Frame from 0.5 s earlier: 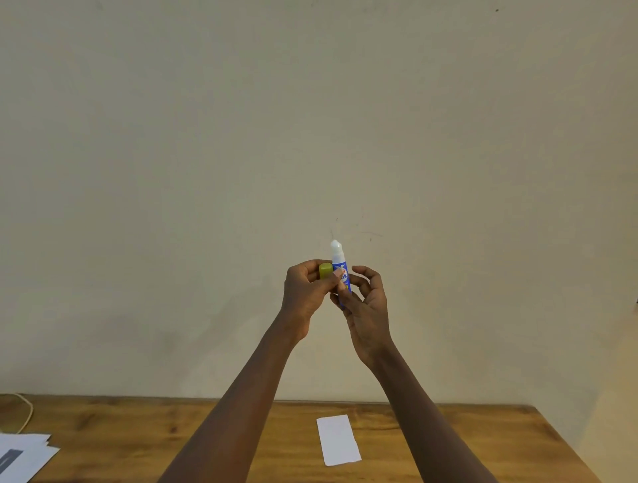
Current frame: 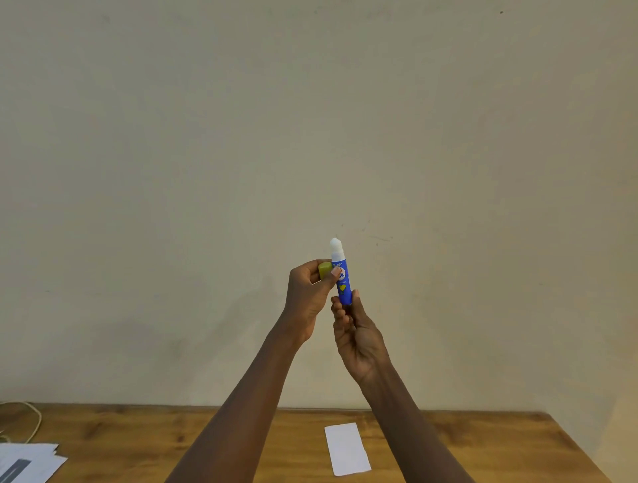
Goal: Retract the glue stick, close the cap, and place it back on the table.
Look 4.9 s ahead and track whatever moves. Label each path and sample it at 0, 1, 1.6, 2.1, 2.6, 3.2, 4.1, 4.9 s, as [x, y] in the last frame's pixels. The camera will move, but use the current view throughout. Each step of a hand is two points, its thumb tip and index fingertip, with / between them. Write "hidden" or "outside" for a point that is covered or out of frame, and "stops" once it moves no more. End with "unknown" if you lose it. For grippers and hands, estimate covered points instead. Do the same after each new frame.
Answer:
left hand: [338, 268]/[340, 269] [339, 258]/[340, 256] [342, 260]/[343, 258] [346, 264]/[349, 261] [342, 262]/[344, 259] [340, 263]/[341, 259] [341, 262]/[344, 257] [341, 266]/[340, 263]
right hand: [351, 292]/[334, 295] [352, 285]/[345, 281] [353, 285]/[354, 283] [352, 288]/[352, 285] [344, 295]/[339, 289] [363, 283]/[334, 288] [352, 289]/[341, 288] [340, 293]/[343, 297]

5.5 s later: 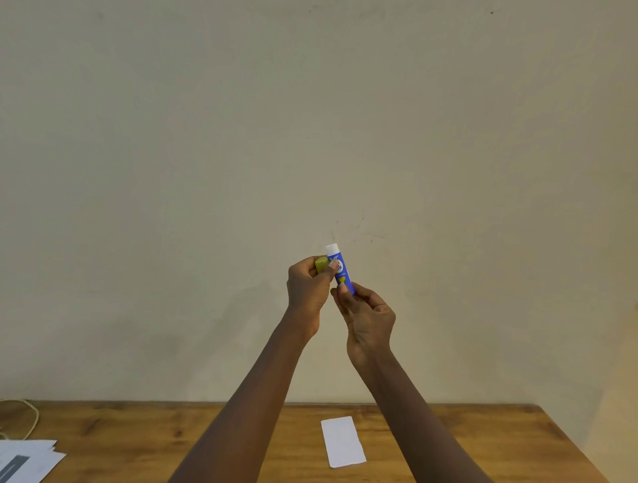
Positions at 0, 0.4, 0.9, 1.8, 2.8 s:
blue glue stick: [340, 270] [340, 273] [349, 269] [342, 294] [399, 439]
yellow glue stick cap: [321, 264] [321, 269] [307, 255] [331, 267] [402, 430]
left hand: [334, 261]/[332, 263] [330, 263]/[330, 269] [320, 247]/[328, 247] [339, 265]/[347, 268] [341, 445]/[325, 420]
right hand: [339, 290]/[346, 283] [339, 291]/[348, 291] [346, 289]/[358, 290] [345, 317]/[349, 310] [400, 451]/[400, 448]

